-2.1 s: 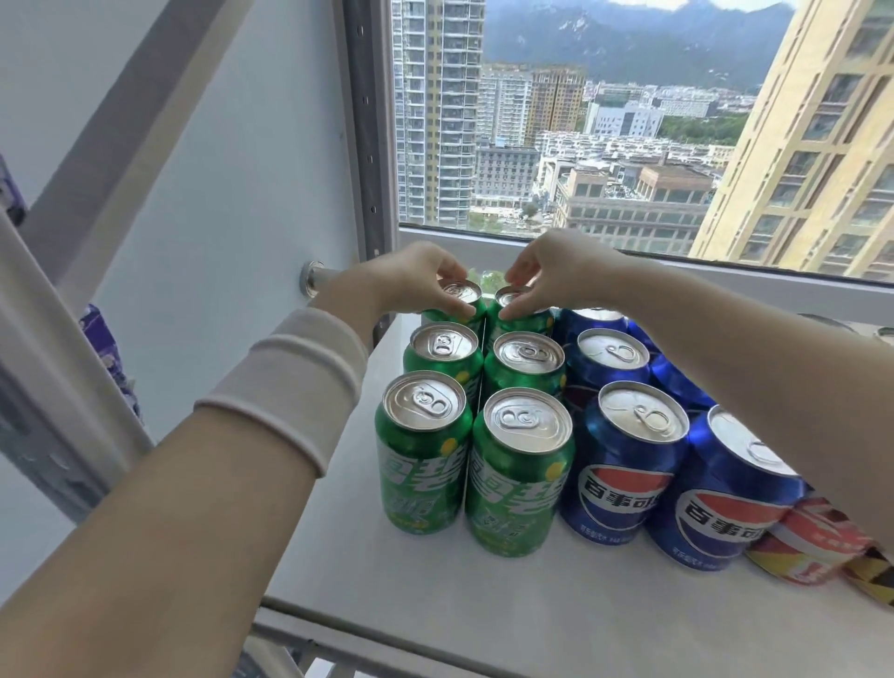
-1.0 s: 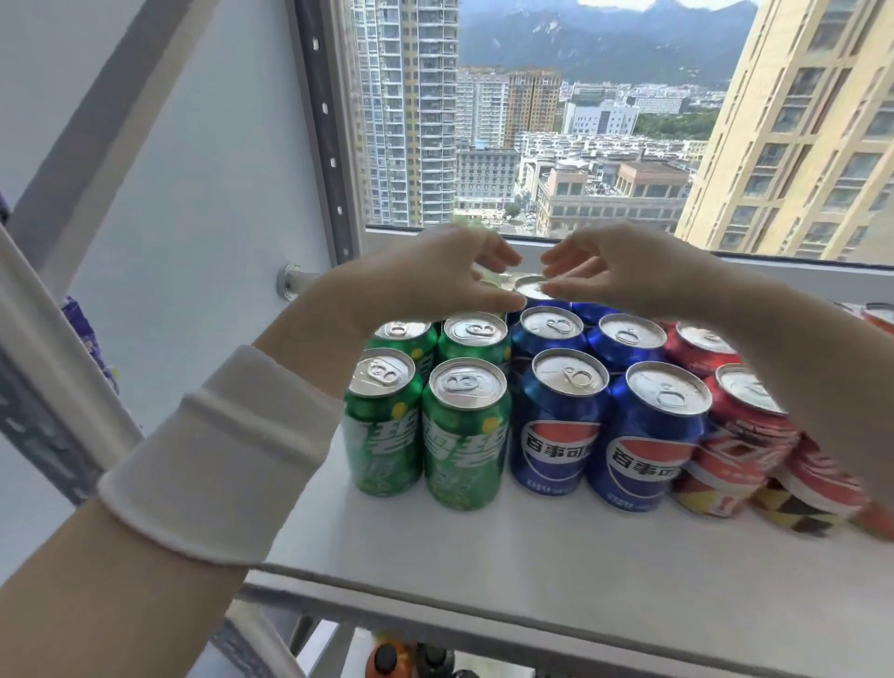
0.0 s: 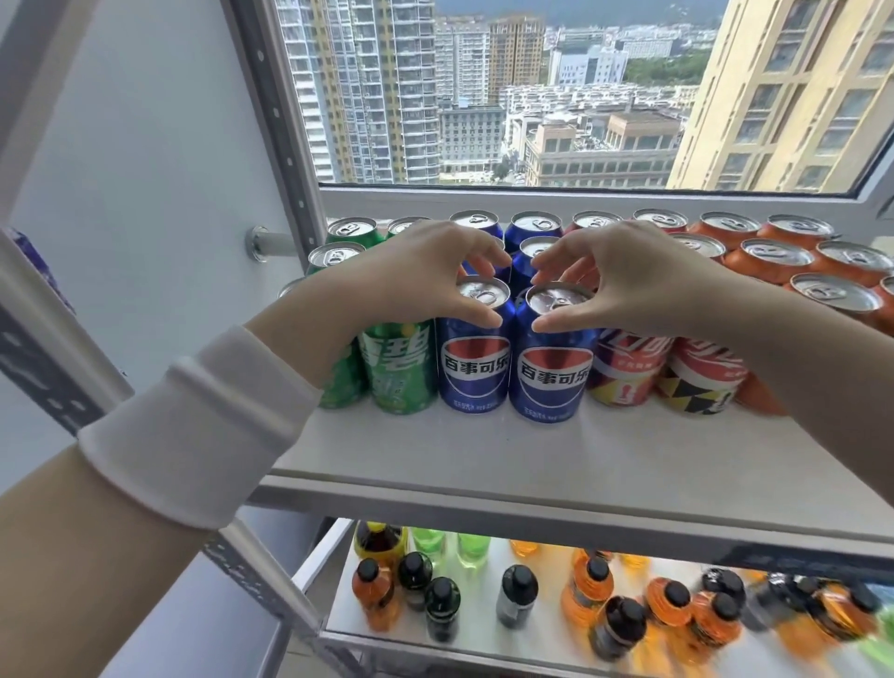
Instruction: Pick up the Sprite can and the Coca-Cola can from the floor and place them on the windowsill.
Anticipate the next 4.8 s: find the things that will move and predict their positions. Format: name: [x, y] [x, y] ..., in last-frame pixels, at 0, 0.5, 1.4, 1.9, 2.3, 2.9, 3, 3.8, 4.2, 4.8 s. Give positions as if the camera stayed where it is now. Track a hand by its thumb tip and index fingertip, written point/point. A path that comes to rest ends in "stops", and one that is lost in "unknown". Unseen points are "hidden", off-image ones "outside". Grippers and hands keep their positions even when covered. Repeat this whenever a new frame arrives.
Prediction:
left hand: [507, 319]/[515, 260] [506, 326]/[512, 280] [508, 332]/[511, 287] [505, 269]/[500, 231] [500, 274]/[497, 235] [503, 277]/[497, 240] [501, 278]/[496, 243] [498, 231]/[491, 204] [492, 241]/[496, 217] [494, 246]/[499, 222]
right hand: [525, 329]/[519, 267] [528, 334]/[516, 268] [537, 341]/[524, 266] [541, 267]/[544, 225] [527, 273]/[530, 230] [532, 281]/[539, 243] [531, 283]/[538, 245] [521, 229]/[532, 204] [518, 238]/[522, 205] [521, 245]/[523, 222]

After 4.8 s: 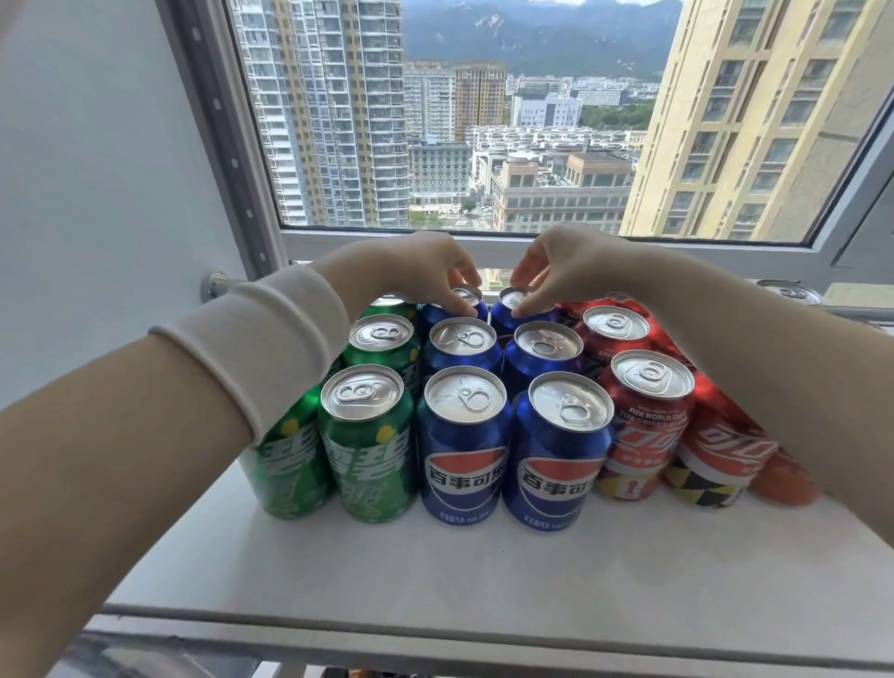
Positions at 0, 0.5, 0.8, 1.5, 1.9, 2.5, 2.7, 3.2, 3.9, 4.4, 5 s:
red Coca-Cola can: [640, 426] [640, 426] [640, 426] [640, 426] [640, 426] [640, 426] [640, 426] [640, 426] [640, 426] [638, 437] [640, 453]
left hand: [478, 315]/[482, 287] [430, 305]/[428, 280] [416, 314]/[415, 287] [415, 308]/[417, 282] [396, 304]/[396, 283] [415, 297]/[416, 263] [481, 380]/[494, 317] [508, 462]/[527, 362] [697, 428]/[662, 326] [696, 435]/[661, 356] [719, 448]/[660, 368]
right hand: [508, 315]/[508, 288] [471, 304]/[477, 270] [435, 312]/[436, 277] [431, 297]/[440, 276] [421, 313]/[434, 280] [436, 300]/[447, 262] [496, 369]/[485, 321] [545, 459]/[511, 375] [758, 432]/[730, 343] [740, 417]/[719, 349] [747, 430]/[721, 360]

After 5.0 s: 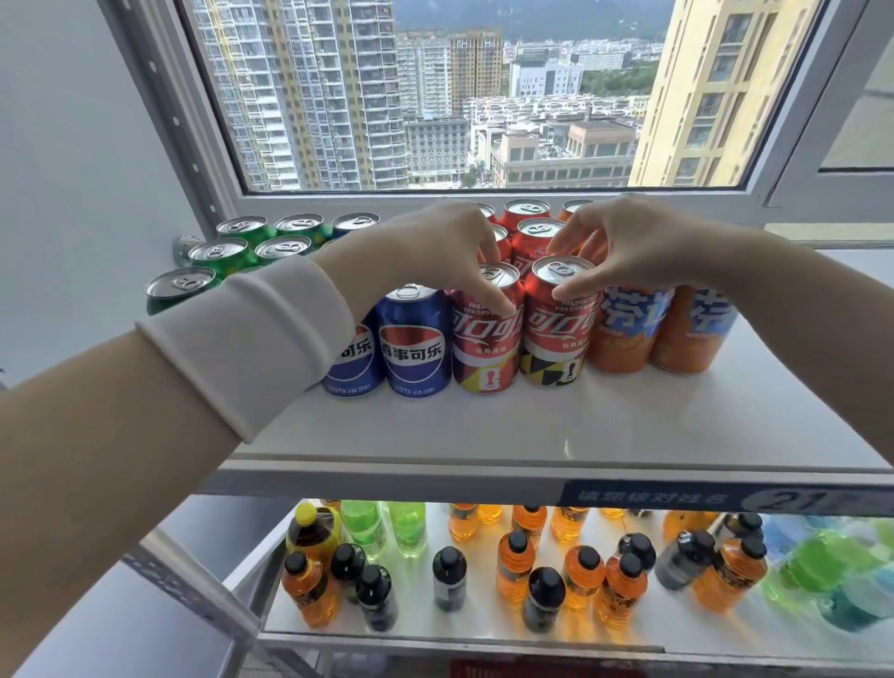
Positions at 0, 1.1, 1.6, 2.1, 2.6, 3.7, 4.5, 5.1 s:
left hand: [520, 308]/[501, 262] [512, 306]/[497, 262] [510, 300]/[496, 261] [490, 252]/[478, 219] [496, 251]/[460, 242] [501, 237]/[478, 246] [487, 230]/[491, 202] [487, 235]/[491, 211]
right hand: [547, 296]/[543, 250] [548, 301]/[541, 252] [543, 298]/[541, 252] [533, 246]/[536, 205] [524, 247]/[529, 211] [527, 250]/[529, 228] [511, 225]/[514, 193] [516, 231]/[514, 202]

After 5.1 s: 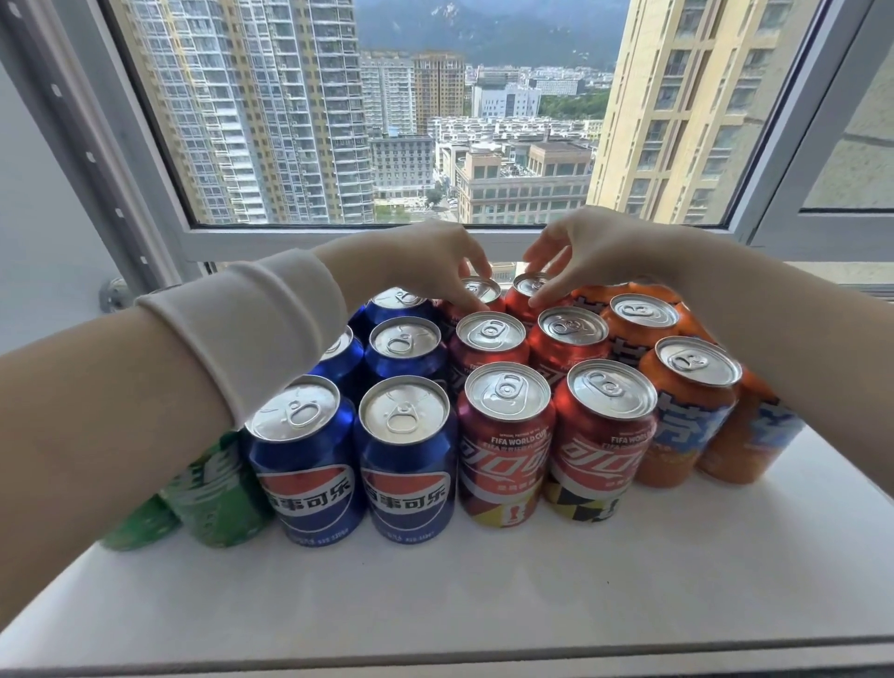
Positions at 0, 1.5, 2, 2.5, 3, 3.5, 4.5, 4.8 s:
orange Fanta can: [680, 412] [680, 412] [669, 424] stops
left hand: [491, 312]/[492, 277] [747, 396]/[685, 323] [756, 399]/[648, 367] [754, 400]/[672, 351] [761, 410]/[680, 344] [762, 406]/[677, 339] [755, 405]/[655, 363] [754, 406]/[650, 369]
right hand: [525, 306]/[519, 266] [775, 386]/[752, 314] [788, 399]/[755, 320] [790, 398]/[756, 323] [785, 399]/[752, 323] [782, 401]/[749, 330] [790, 413]/[755, 334] [793, 413]/[758, 337]

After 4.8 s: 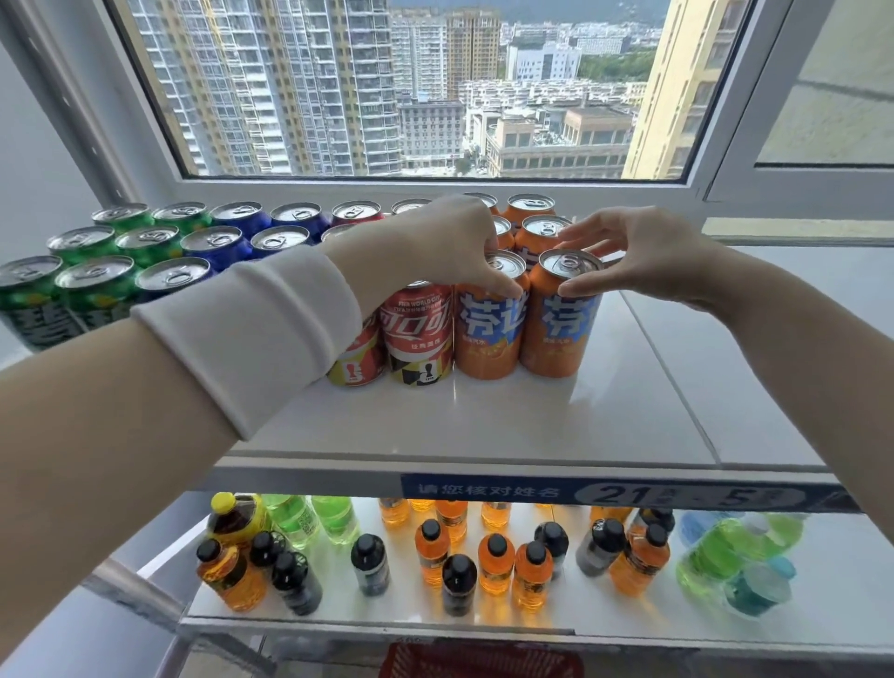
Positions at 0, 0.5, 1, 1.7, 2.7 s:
left hand: [526, 288]/[473, 268] [505, 230]/[482, 200] [509, 243]/[479, 218] [512, 236]/[479, 232] [498, 216]/[491, 197]
right hand: [555, 294]/[554, 240] [536, 230]/[550, 201] [527, 240]/[540, 205] [530, 239]/[534, 213] [523, 224]/[526, 193]

